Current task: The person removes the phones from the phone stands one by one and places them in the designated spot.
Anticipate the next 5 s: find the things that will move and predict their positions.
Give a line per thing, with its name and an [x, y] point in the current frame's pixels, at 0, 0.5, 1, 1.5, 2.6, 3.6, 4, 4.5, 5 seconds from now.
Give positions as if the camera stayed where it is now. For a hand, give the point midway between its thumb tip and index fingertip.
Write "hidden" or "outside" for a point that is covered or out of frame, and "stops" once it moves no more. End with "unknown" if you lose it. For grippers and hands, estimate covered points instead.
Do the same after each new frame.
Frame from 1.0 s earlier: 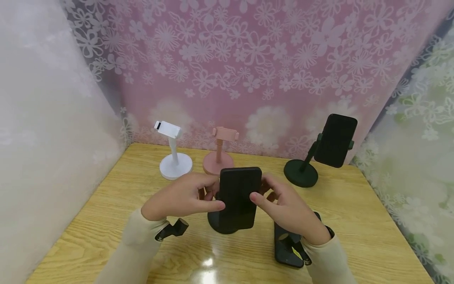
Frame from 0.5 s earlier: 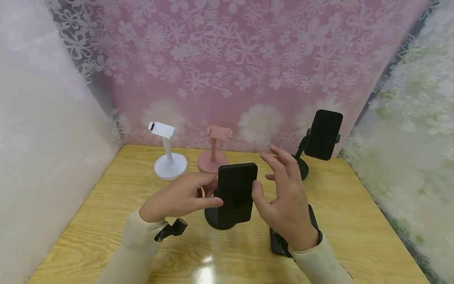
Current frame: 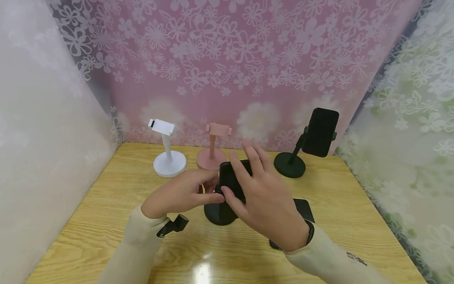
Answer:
left hand: [229, 195] [231, 194] [229, 194] [225, 192] [238, 185] [234, 193] [232, 194] [232, 192] [231, 185]
right hand: [232, 170] [222, 164] [222, 168] [221, 167] [229, 169] [233, 171] [234, 175] stops

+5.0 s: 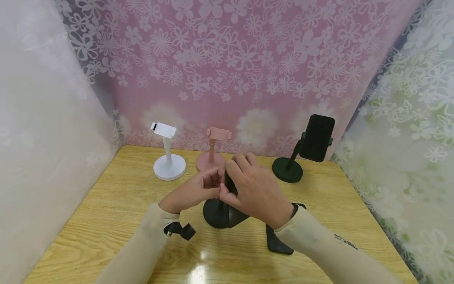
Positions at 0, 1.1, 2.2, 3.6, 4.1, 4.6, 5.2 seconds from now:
large black smartphone: [240, 195] [309, 203] [333, 226] [328, 228] stops
left hand: [231, 186] [239, 192] stops
right hand: [233, 178] [306, 194] [322, 201] [314, 205] [311, 207] stops

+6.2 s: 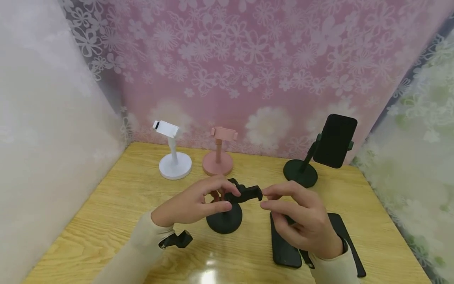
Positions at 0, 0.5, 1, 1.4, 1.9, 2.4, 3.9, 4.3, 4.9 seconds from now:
black phone stand: [228, 207] [232, 206] [239, 207] [249, 192] [260, 175] [270, 161] [266, 160] stops
left hand: [240, 200] [237, 201] [252, 196] [264, 167] [272, 157] [267, 144] [227, 168] [225, 170] [230, 181]
right hand: [273, 206] [270, 206] [283, 207] [295, 201] [310, 197] [312, 197] [288, 182] [306, 165] [361, 151]

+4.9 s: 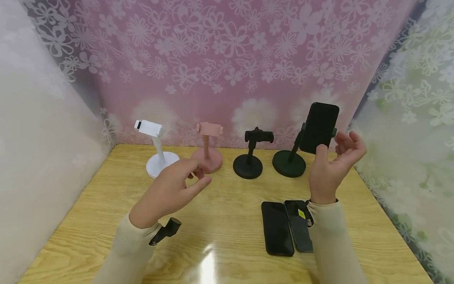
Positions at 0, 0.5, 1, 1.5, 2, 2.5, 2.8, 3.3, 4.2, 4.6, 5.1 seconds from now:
black smartphone with rounded corners: [319, 129] [319, 129] [317, 133] [312, 134] [311, 134] [315, 132] [319, 130] [321, 132] [263, 165] [230, 182] [220, 186]
dark green phone stand: [293, 153] [293, 153] [293, 156] [292, 160] [294, 162] [297, 162] [298, 156] [294, 162] [251, 196] [228, 212] [217, 217]
left hand: [215, 177] [217, 182] [220, 187] [222, 193] [221, 196] [222, 198] [222, 198] [222, 199] [223, 190] [214, 197] [203, 201]
right hand: [341, 139] [322, 142] [315, 140] [304, 142] [303, 143] [307, 143] [309, 145] [317, 154] [274, 189] [242, 199] [229, 202]

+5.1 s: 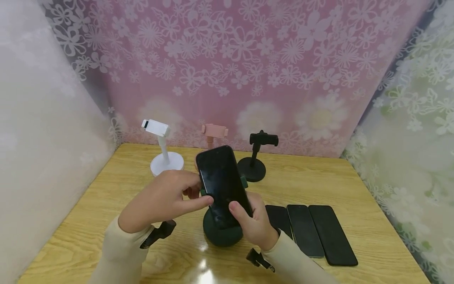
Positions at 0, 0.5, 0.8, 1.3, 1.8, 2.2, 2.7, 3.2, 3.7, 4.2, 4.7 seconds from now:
black smartphone with rounded corners: [224, 187] [219, 191] [220, 191] [220, 191] [221, 194] [220, 195] [219, 198] [221, 198] [221, 198] [223, 197] [222, 194]
dark green phone stand: [221, 218] [205, 216] [201, 215] [199, 215] [198, 217] [200, 216] [201, 217] [203, 218] [201, 219] [203, 218] [204, 216]
left hand: [208, 200] [203, 200] [202, 202] [206, 202] [209, 205] [213, 200] [211, 204] [214, 206] [216, 201] [220, 196] [219, 193]
right hand: [233, 202] [224, 206] [228, 210] [244, 170] [241, 188] [236, 190] [237, 195] [243, 200] [243, 197] [246, 198] [241, 193]

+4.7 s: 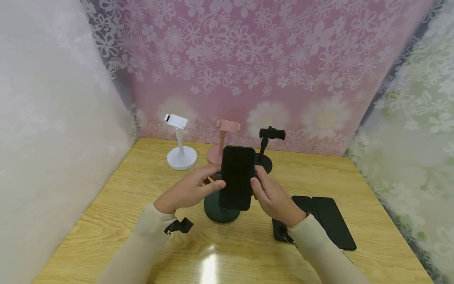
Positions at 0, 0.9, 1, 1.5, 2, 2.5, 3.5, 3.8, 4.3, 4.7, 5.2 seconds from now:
right hand: [253, 178] [241, 154] [237, 152] [232, 158] [235, 158] [235, 158] [234, 157] [235, 158] [235, 158] [234, 159] [231, 159]

